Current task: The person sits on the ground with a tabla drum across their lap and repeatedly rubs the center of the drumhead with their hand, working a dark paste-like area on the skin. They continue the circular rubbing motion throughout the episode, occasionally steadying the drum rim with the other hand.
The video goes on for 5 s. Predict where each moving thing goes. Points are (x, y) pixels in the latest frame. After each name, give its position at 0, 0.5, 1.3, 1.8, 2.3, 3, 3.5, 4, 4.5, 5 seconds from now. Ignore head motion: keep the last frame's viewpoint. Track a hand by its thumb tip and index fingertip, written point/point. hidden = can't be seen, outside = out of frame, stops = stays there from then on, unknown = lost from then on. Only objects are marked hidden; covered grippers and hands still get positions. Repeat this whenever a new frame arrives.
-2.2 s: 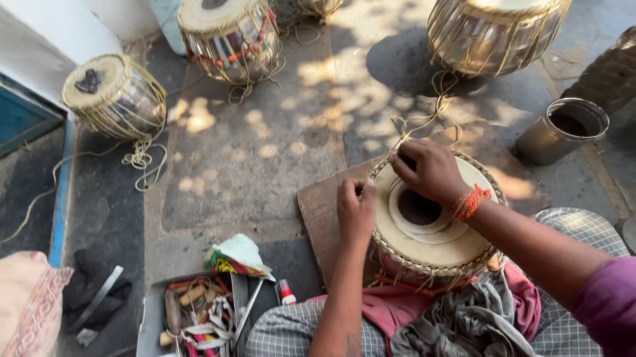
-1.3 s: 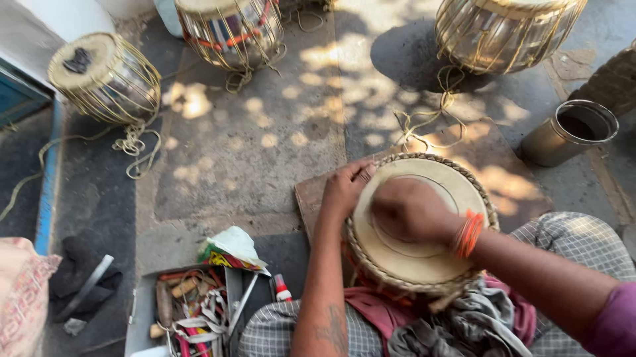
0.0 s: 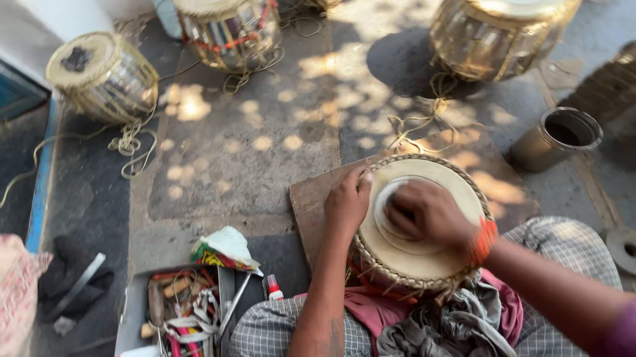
small dark polishing stone: (401, 211) hidden hidden (395, 191) (403, 175) (390, 195) (380, 208) (382, 173) (370, 180) (359, 210)
left hand: (369, 184)/(364, 168) (363, 178)/(359, 165) (368, 175)/(365, 164) (364, 174)/(362, 167) (363, 176)/(362, 167) (365, 174)/(363, 167) (362, 175)/(362, 165) (360, 173)/(363, 166) (350, 167)/(362, 166) (346, 165)/(360, 166)
right hand: (392, 214)/(404, 212) (384, 221)/(384, 209) (390, 221)/(401, 218) (383, 207)/(397, 203) (388, 197)/(400, 195) (377, 235)/(392, 230) (371, 218)/(379, 213) (369, 195)/(381, 192) (360, 198)/(371, 194) (350, 209)/(358, 202)

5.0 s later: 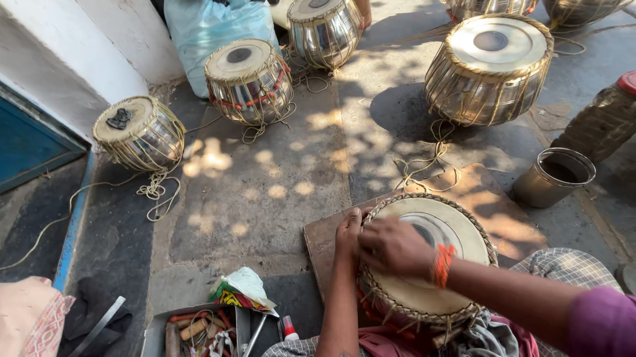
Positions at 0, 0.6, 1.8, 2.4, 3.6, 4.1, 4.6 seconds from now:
tabla drum with cream head, black center and braided rim: (425, 261) (430, 260) (401, 249) (386, 252) (386, 264) stops
small dark polishing stone: (370, 250) (381, 260) hidden hidden hidden hidden hidden
left hand: (356, 208)/(369, 208) (358, 207)/(372, 208) (393, 229)/(382, 225) (370, 221)/(361, 216) (396, 235)/(383, 235) (400, 231)/(384, 231) (382, 216)/(372, 215)
right hand: (362, 249)/(368, 242) (367, 255)/(378, 250) (393, 222)/(391, 201) (395, 227)/(394, 198) (401, 224)/(396, 196) (403, 221)/(395, 198) (407, 220)/(397, 199)

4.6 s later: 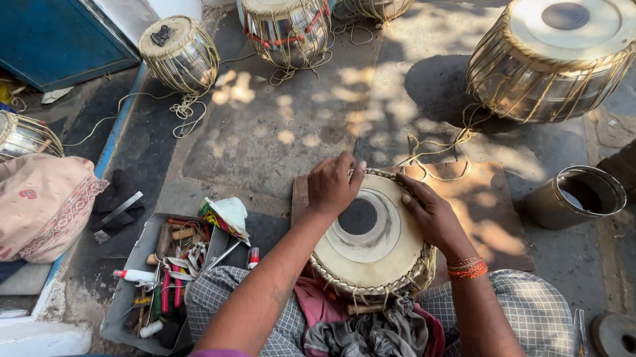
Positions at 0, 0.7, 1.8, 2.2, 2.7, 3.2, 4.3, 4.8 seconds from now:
tabla drum with cream head, black center and braided rim: (370, 236) (369, 242) (363, 241) (364, 243) (364, 242) (361, 235) (359, 239) (358, 242)
left hand: (378, 187)/(369, 184) (399, 185)/(390, 184) (406, 192)/(399, 195) (391, 177)/(383, 181) (365, 190)/(364, 190) (368, 205)/(365, 204) (358, 202)/(349, 190) (375, 217)/(364, 218)
right hand: (401, 198)/(399, 175) (407, 197)/(400, 181) (406, 200)/(399, 179) (404, 196)/(397, 177) (401, 194)/(394, 175) (401, 193)/(393, 176) (398, 197)/(387, 186) (395, 196)/(384, 185)

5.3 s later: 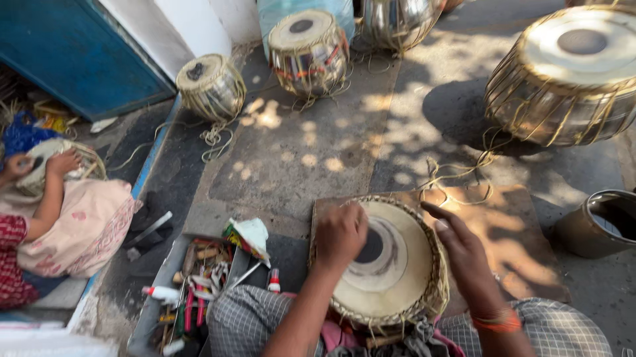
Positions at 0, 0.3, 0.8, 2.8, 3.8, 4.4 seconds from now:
left hand: (376, 222)/(370, 224) (379, 228)/(371, 228) (375, 218)/(371, 225) (384, 219)/(381, 217) (388, 213)/(381, 216) (391, 217)/(378, 215)
right hand: (444, 219)/(424, 205) (535, 268)/(452, 257) (470, 317)/(440, 324) outside (576, 339)/(623, 344) (445, 266)/(461, 234)

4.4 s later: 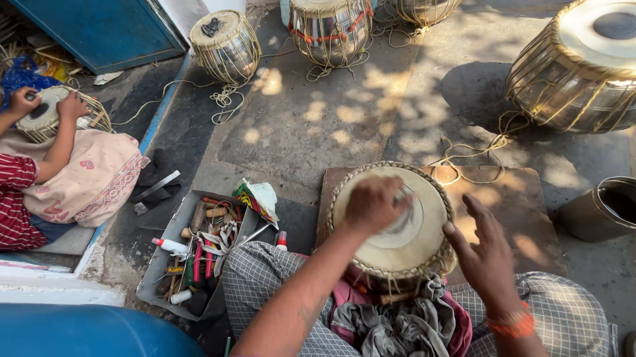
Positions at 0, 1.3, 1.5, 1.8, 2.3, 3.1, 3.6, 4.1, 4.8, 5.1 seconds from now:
tabla drum with cream head, black center and braided rim: (391, 224) (391, 224) (402, 232) (414, 238) (415, 239) (416, 238) stops
small dark polishing stone: hidden (422, 230) (438, 194) hidden hidden hidden hidden hidden hidden hidden
left hand: (404, 191)/(390, 188) (394, 178)/(379, 155) (375, 178)/(380, 174) (395, 185)/(398, 181) (397, 186)/(399, 183) (391, 183)/(392, 176) stops
right hand: (453, 241)/(471, 213) (417, 222)/(430, 213) (415, 205)/(427, 204) (403, 197)/(406, 185) (385, 215)/(402, 208) (409, 225)/(409, 215) (397, 234)/(406, 222) (406, 199)/(416, 195) (390, 230)/(397, 221) (396, 228)/(405, 221)

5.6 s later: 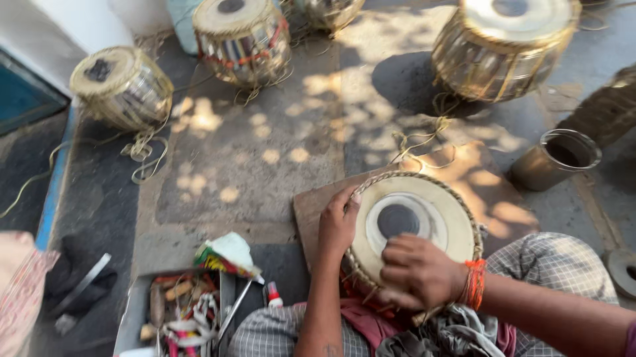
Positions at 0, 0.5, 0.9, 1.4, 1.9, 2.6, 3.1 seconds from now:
small dark polishing stone: hidden hidden hidden (390, 212) (402, 180) (379, 184) (362, 187)
right hand: (382, 256)/(383, 240) (378, 240)/(386, 230) (381, 248)/(384, 235) (379, 217)/(384, 209) (384, 203)/(395, 201) (366, 232)/(368, 224) (353, 212)/(359, 201)

